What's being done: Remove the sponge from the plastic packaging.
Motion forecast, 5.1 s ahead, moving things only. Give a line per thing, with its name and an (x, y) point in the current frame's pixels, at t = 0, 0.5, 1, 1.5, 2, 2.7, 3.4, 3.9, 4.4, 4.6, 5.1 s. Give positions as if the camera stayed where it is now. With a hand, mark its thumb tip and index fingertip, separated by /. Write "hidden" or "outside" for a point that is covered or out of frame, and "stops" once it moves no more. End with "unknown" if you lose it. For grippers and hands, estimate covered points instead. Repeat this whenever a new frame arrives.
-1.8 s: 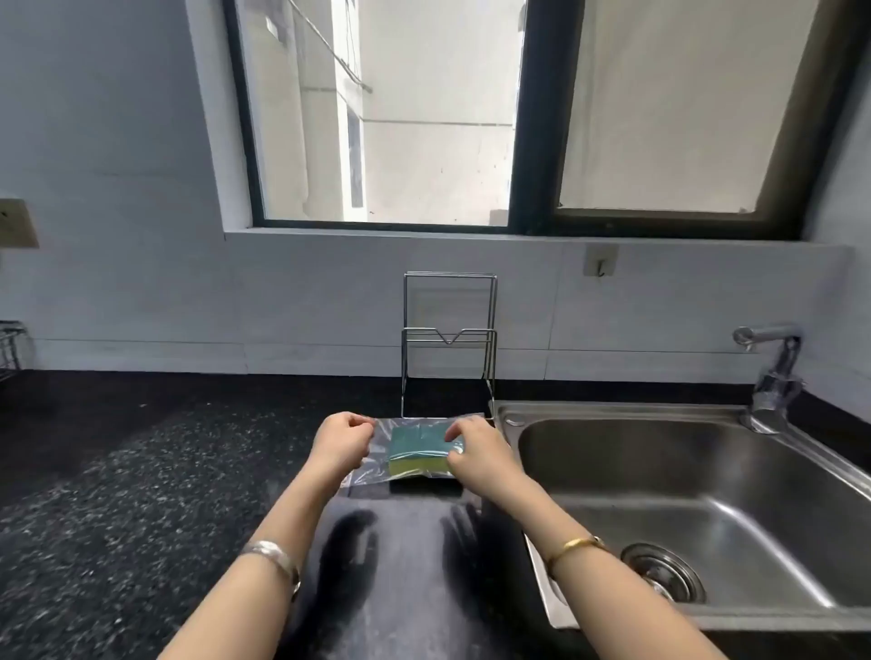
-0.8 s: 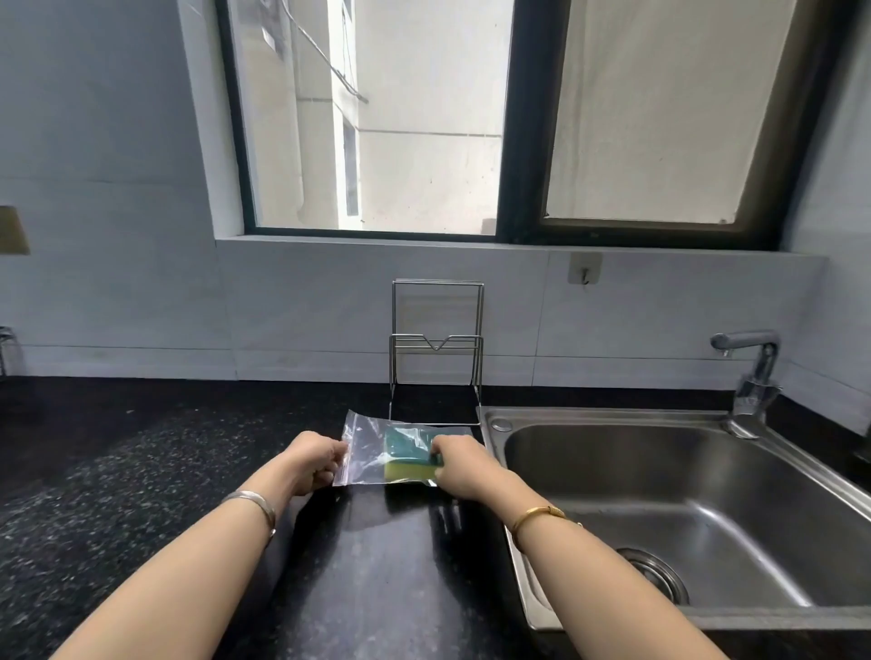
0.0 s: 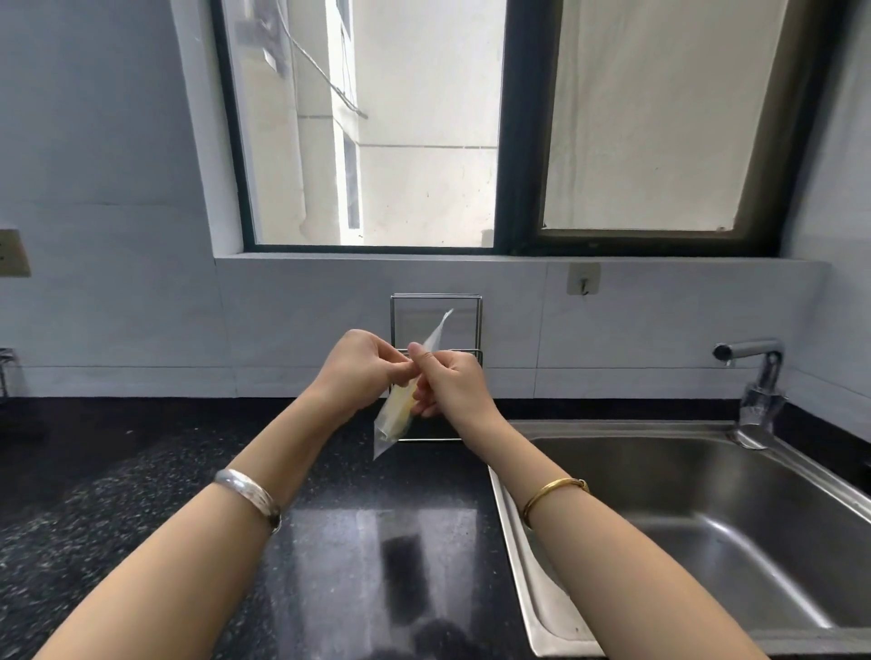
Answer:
yellow and green sponge: (396, 411) (391, 440) (433, 442) (426, 433) (420, 449) (399, 428) (401, 449) (392, 434) (452, 393) (455, 388) (425, 391)
clear plastic zip bag: (403, 395) (397, 417) (431, 422) (426, 412) (425, 439) (402, 419) (403, 435) (385, 430) (438, 393) (441, 395) (473, 392)
left hand: (423, 357)/(418, 374) (432, 386)/(424, 405) (423, 367)/(419, 393) (421, 359)/(415, 385) (412, 372)/(406, 382) (381, 389)/(379, 390) (408, 396)/(400, 395) (399, 400)/(395, 407) (418, 402)/(425, 382) (429, 394)/(438, 386) (398, 391)/(406, 374)
right hand: (411, 343)/(408, 378) (419, 355)/(409, 391) (434, 375)/(430, 394) (426, 366)/(430, 387) (470, 375)/(463, 377) (450, 414)/(432, 414) (436, 392)/(416, 392) (397, 395)/(400, 367) (513, 346)/(492, 387) (505, 373)/(491, 385) (523, 403)/(514, 393)

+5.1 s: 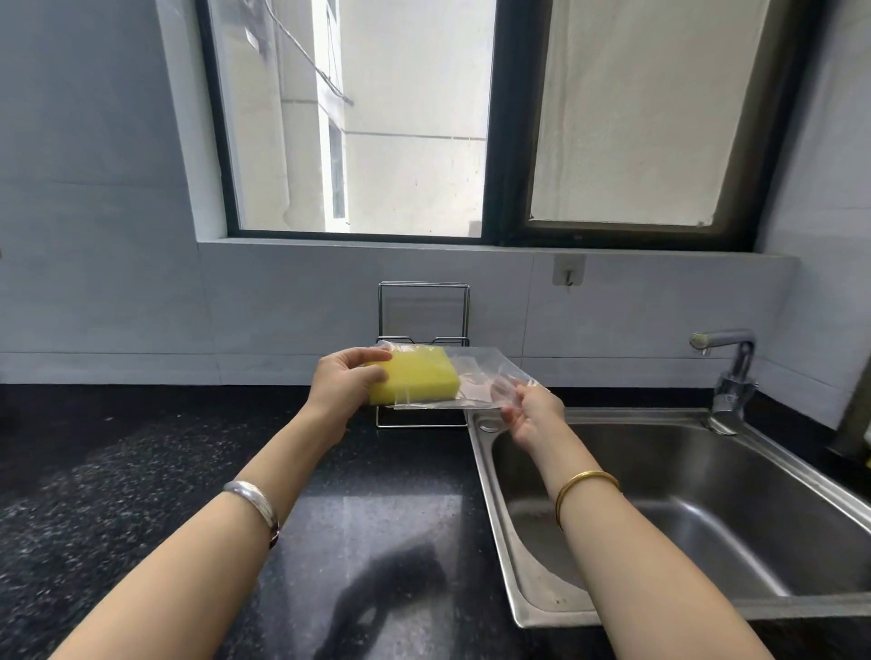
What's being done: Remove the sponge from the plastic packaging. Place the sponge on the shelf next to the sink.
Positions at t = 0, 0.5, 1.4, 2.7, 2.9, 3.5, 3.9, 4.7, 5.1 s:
yellow and green sponge: (414, 376) (392, 376) (395, 366) (426, 286) (430, 273) (432, 265) (429, 268) stops
clear plastic zip bag: (460, 378) (491, 398) (421, 481) (427, 488) stops
left hand: (387, 376)/(395, 359) (363, 366)/(376, 358) (369, 355)/(374, 352) (379, 276)/(385, 283) (375, 264)/(395, 269) (381, 259)/(399, 258) (386, 263)/(400, 263) (396, 268)/(400, 271) (397, 270)/(388, 270)
right hand: (509, 389)/(500, 379) (554, 424)/(549, 417) (484, 494)/(489, 499) (460, 293)/(464, 285) (464, 283)/(468, 276) (464, 270)/(467, 261) (461, 278)/(464, 268) (446, 290)/(456, 275) (450, 297)/(458, 276)

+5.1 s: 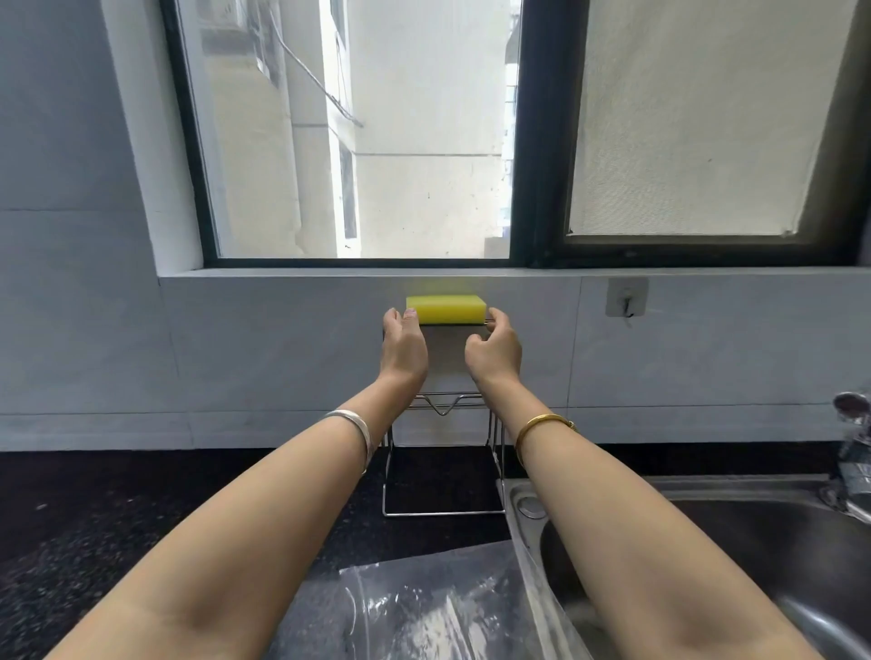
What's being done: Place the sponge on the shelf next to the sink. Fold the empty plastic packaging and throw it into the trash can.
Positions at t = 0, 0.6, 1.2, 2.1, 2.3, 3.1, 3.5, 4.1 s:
clear plastic zip bag: (446, 608) (446, 608) (446, 608) (453, 602) (459, 573) (498, 513) (493, 515) (491, 538)
left hand: (406, 307)/(395, 306) (400, 305)/(375, 296) (395, 537)/(383, 530) (391, 551)/(388, 555) (403, 506)/(405, 511) (471, 396)/(476, 417) (474, 412)/(468, 405) (481, 419)/(467, 433)
right hand: (477, 340)/(486, 310) (517, 364)/(521, 317) (522, 472)/(506, 451) (542, 622)/(538, 604) (511, 536)/(497, 511) (515, 373)/(496, 393) (485, 386)/(480, 401) (483, 398)/(484, 421)

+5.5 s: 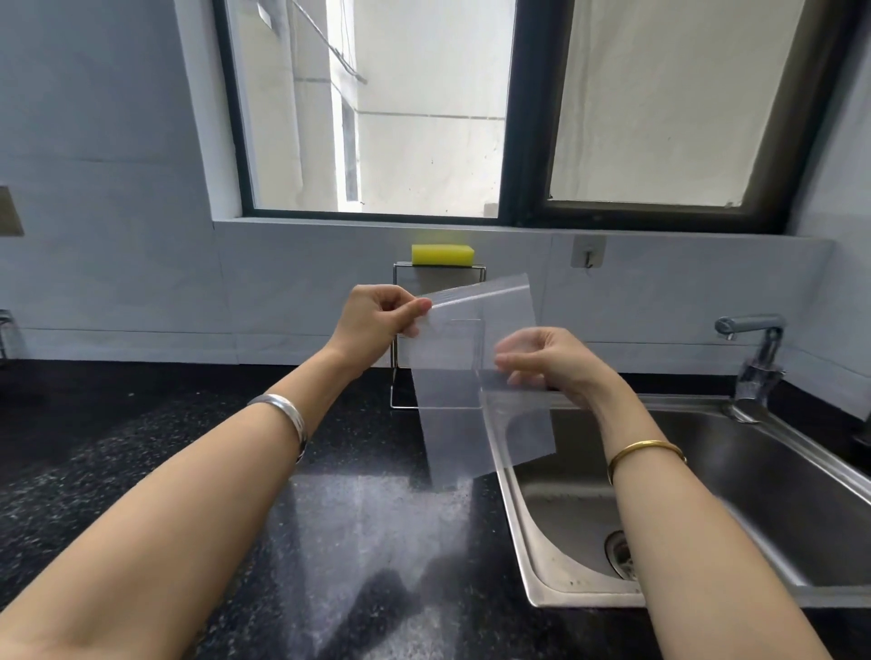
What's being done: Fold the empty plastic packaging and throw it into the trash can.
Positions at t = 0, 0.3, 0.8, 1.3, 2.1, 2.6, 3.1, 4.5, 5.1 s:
clear plastic zip bag: (476, 380) (481, 365) (471, 338) (472, 327) (459, 381) (455, 401) (463, 388) (670, 401) outside
left hand: (428, 302)/(427, 315) (393, 285)/(383, 273) (453, 342)/(458, 339) (423, 342)/(442, 332) (439, 311)/(463, 315) (477, 323)/(472, 343) (448, 333)/(445, 351) (589, 338)/(600, 378) outside
right hand: (493, 358)/(496, 351) (500, 351)/(504, 346) (490, 341)/(492, 331) (503, 343)/(500, 332) (485, 341)/(496, 339) (481, 321)/(484, 337) (497, 323)/(499, 340) (746, 388)/(743, 416) outside

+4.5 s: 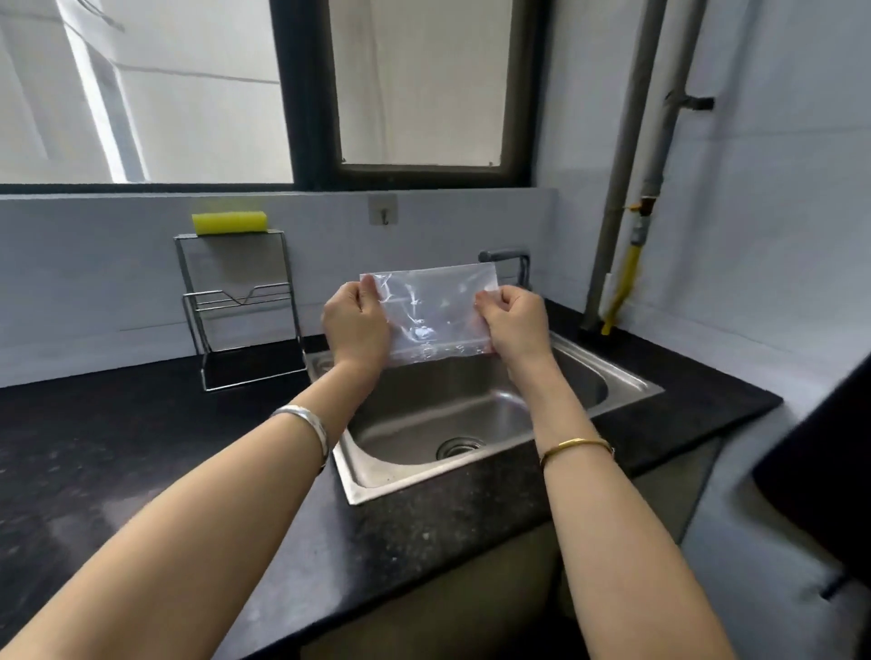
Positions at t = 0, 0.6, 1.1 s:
clear plastic zip bag: (431, 313) (742, 447) (826, 631)
left hand: (365, 274)/(380, 306) (647, 388)/(651, 389) (723, 495)/(759, 513)
right hand: (477, 292)/(477, 312) (826, 461)/(833, 476) outside

